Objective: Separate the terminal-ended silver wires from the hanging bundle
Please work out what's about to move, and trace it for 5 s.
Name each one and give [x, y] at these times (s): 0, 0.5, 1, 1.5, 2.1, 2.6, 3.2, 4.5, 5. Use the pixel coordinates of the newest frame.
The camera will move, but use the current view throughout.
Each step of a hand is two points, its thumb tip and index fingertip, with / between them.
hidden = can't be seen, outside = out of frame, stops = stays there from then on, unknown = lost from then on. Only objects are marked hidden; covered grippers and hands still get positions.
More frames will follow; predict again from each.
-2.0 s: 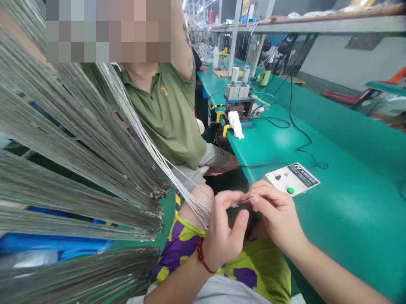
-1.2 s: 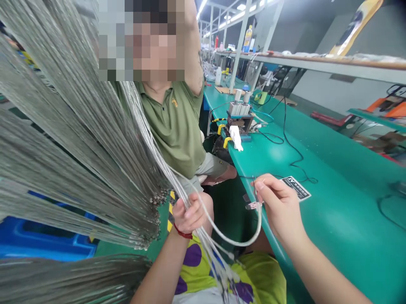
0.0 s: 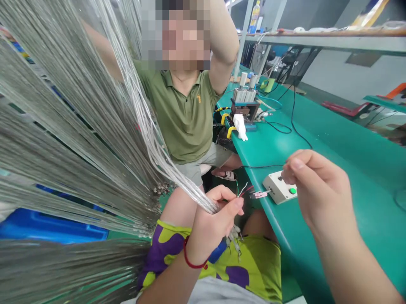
bunch of silver cables: [171, 169] [175, 164] [176, 168] [174, 166] [185, 162] [188, 162] [184, 165] [186, 162] [182, 167]
single silver cable with colored leads: [239, 196] [235, 194] [230, 192] [236, 192] [243, 193] [247, 198] [247, 201] [245, 197] [239, 190]
left hand: [241, 198]/[235, 208] [240, 195]/[236, 204] [232, 193]/[231, 197] [238, 191]/[236, 193] [244, 195]/[243, 204] [249, 201]/[245, 208] [249, 203]/[241, 214] [245, 198]/[239, 207] [243, 191]/[237, 198]
right hand: [287, 164]/[285, 177] [236, 194]/[242, 198] [234, 191]/[232, 190] [243, 199]/[238, 201] [246, 199]/[247, 193] [249, 204]/[249, 200] [255, 195]/[258, 195] [248, 194]/[249, 192] [254, 178]/[249, 173]

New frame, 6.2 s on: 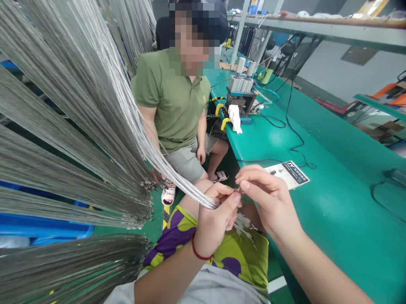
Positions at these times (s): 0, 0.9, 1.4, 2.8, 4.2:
bunch of silver cables: [166, 169] [167, 162] [168, 160] [167, 163] [174, 162]
single silver cable with colored leads: [237, 190] [231, 184] [230, 184] [231, 187] [241, 188]
right hand: [240, 183]/[239, 184] [231, 182]/[234, 188] [234, 179]/[233, 187] [238, 183]/[235, 190] [243, 177]/[245, 181]

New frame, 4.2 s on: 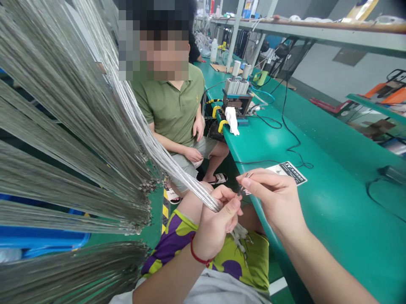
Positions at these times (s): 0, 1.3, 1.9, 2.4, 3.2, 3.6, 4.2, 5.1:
bunch of silver cables: [171, 167] [168, 166] [167, 164] [162, 160] [166, 163] [166, 162] [158, 160] [145, 163]
single silver cable with colored leads: [240, 192] [246, 194] [242, 190] [230, 184] [235, 187] [233, 186] [209, 184] [195, 165]
left hand: [238, 198]/[234, 203] [239, 200]/[233, 207] [236, 192]/[231, 199] [231, 189]/[226, 196] [234, 191]/[228, 199] [231, 189]/[229, 198] [216, 182]/[225, 186] [182, 177]/[208, 200]
right hand: [241, 180]/[243, 184] [270, 159]/[270, 162] [234, 183]/[236, 185] [245, 171]/[241, 170] [231, 180]/[232, 182] [232, 180]/[231, 183] [223, 181]/[220, 184] [213, 141]/[212, 145]

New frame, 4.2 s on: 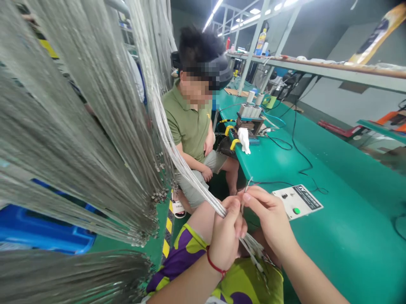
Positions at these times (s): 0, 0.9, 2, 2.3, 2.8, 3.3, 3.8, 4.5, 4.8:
bunch of silver cables: [185, 171] [175, 173] [189, 184] [180, 183] [168, 177] [169, 174] [169, 181] [174, 178] [185, 159]
single silver cable with colored leads: [244, 196] [219, 179] [201, 157] stops
single silver cable with colored leads: hidden hidden hidden hidden hidden [180, 193] [192, 173] [234, 182] [240, 183]
left hand: [237, 196]/[243, 201] [205, 189]/[228, 213] [226, 202]/[221, 195] [226, 206]/[222, 200] [205, 198]/[205, 214] [189, 197]/[198, 213] [195, 200]/[201, 211] [212, 219]/[217, 213] [250, 191]/[252, 183]
right hand: [243, 196]/[239, 199] [230, 157]/[228, 160] [227, 157]/[227, 163] [242, 218]/[247, 225] [225, 219]/[225, 225] [179, 194]/[186, 204] [192, 180]/[196, 190] [261, 204]/[244, 194] [237, 197]/[241, 222]

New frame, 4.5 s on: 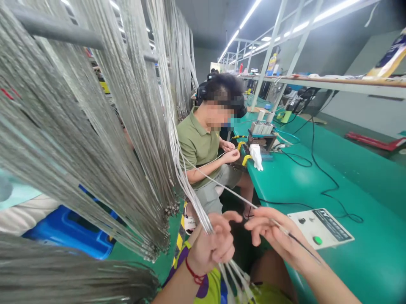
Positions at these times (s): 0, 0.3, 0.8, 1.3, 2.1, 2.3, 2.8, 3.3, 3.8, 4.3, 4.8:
bunch of silver cables: [189, 193] [199, 175] [199, 179] [200, 182] [200, 186] [200, 185] [201, 183] [204, 184] [204, 184] [205, 186] [203, 184]
single silver cable with colored leads: [244, 200] [251, 202] [255, 211] [257, 212] [252, 212] [252, 212] [252, 212] [257, 216] [261, 218] [264, 220] [255, 217]
left hand: [222, 236]/[227, 231] [261, 211]/[264, 203] [263, 216]/[260, 218] [260, 218]/[256, 220] [254, 215]/[250, 219] [254, 215]/[249, 219] [256, 215]/[250, 219] [257, 218]/[254, 221] [260, 221]/[256, 225] [262, 225]/[259, 229] [257, 221]/[254, 226]
right hand: [272, 226]/[255, 213] [247, 216]/[252, 244] [258, 206]/[254, 208] [257, 208]/[261, 231] [253, 211]/[251, 217] [253, 212]/[251, 214] [252, 210]/[253, 213] [258, 211]/[261, 220] [271, 208]/[271, 214] [274, 210]/[274, 211] [275, 204]/[272, 204]

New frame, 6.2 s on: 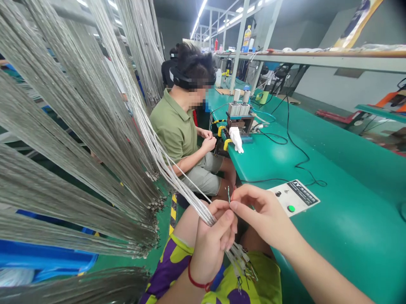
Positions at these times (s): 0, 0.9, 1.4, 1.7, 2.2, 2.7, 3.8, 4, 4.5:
left hand: [232, 208]/[234, 212] [237, 210]/[230, 219] [233, 206]/[227, 218] [234, 208]/[227, 220] [236, 208]/[229, 219] [236, 212]/[226, 219] [233, 207]/[225, 215] stops
right hand: [230, 202]/[232, 205] [232, 207]/[235, 210] [232, 209]/[231, 211] [233, 210]/[231, 214] [233, 208]/[231, 209] [231, 204]/[232, 208] [233, 210]/[234, 211] [233, 211]/[233, 213] [233, 207]/[233, 214]

